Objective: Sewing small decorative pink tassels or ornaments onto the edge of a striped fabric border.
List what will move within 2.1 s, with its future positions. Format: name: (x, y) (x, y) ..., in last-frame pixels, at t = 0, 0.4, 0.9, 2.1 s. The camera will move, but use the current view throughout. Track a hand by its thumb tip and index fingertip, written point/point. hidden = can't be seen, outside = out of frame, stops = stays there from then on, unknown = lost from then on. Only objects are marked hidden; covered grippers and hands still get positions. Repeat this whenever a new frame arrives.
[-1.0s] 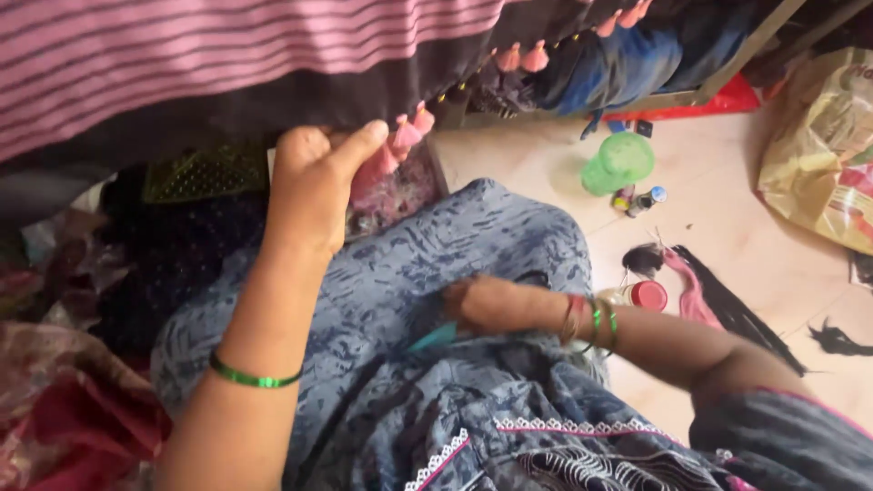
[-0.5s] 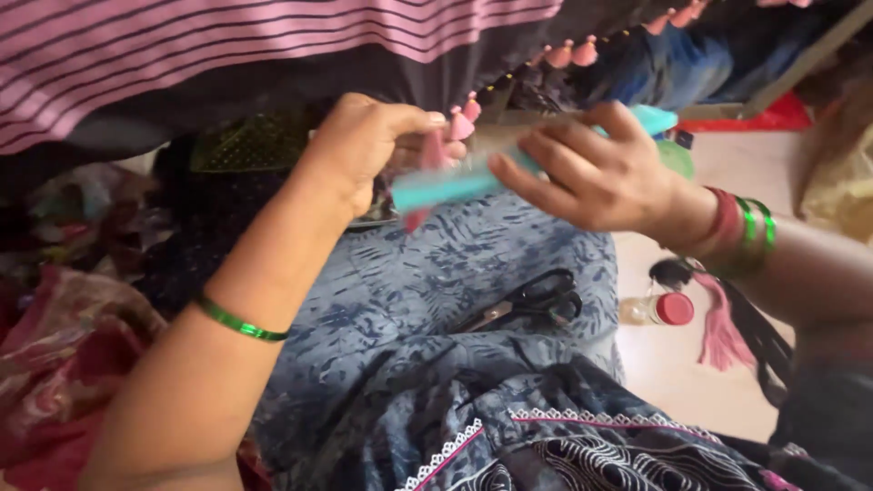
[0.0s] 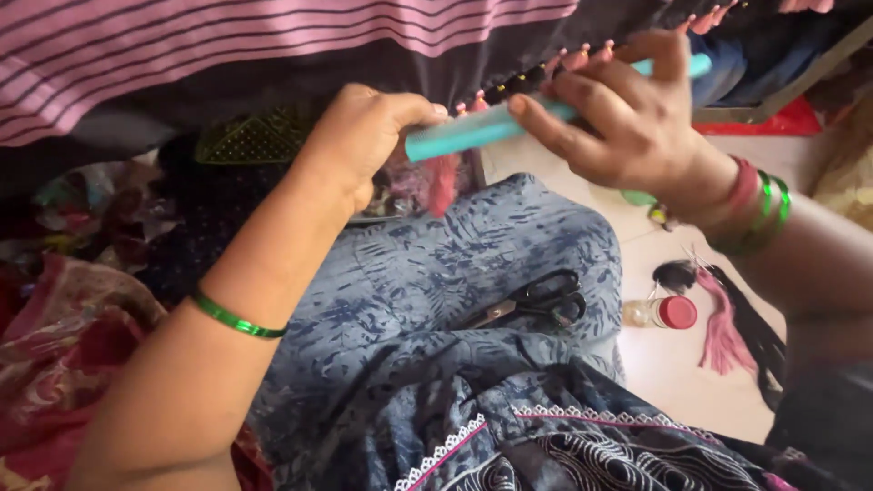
turquoise plastic comb: (552, 109) (539, 131) (540, 186) (480, 312)
long pink thread tassel: (442, 175) (435, 152) (431, 165) (492, 213)
left hand: (437, 114)/(448, 135) (439, 114)/(446, 131) (429, 115)/(446, 131) (457, 177)/(467, 178)
right hand: (541, 137)/(511, 136) (534, 135)/(504, 122) (524, 193)/(500, 199) (583, 157)/(575, 141)

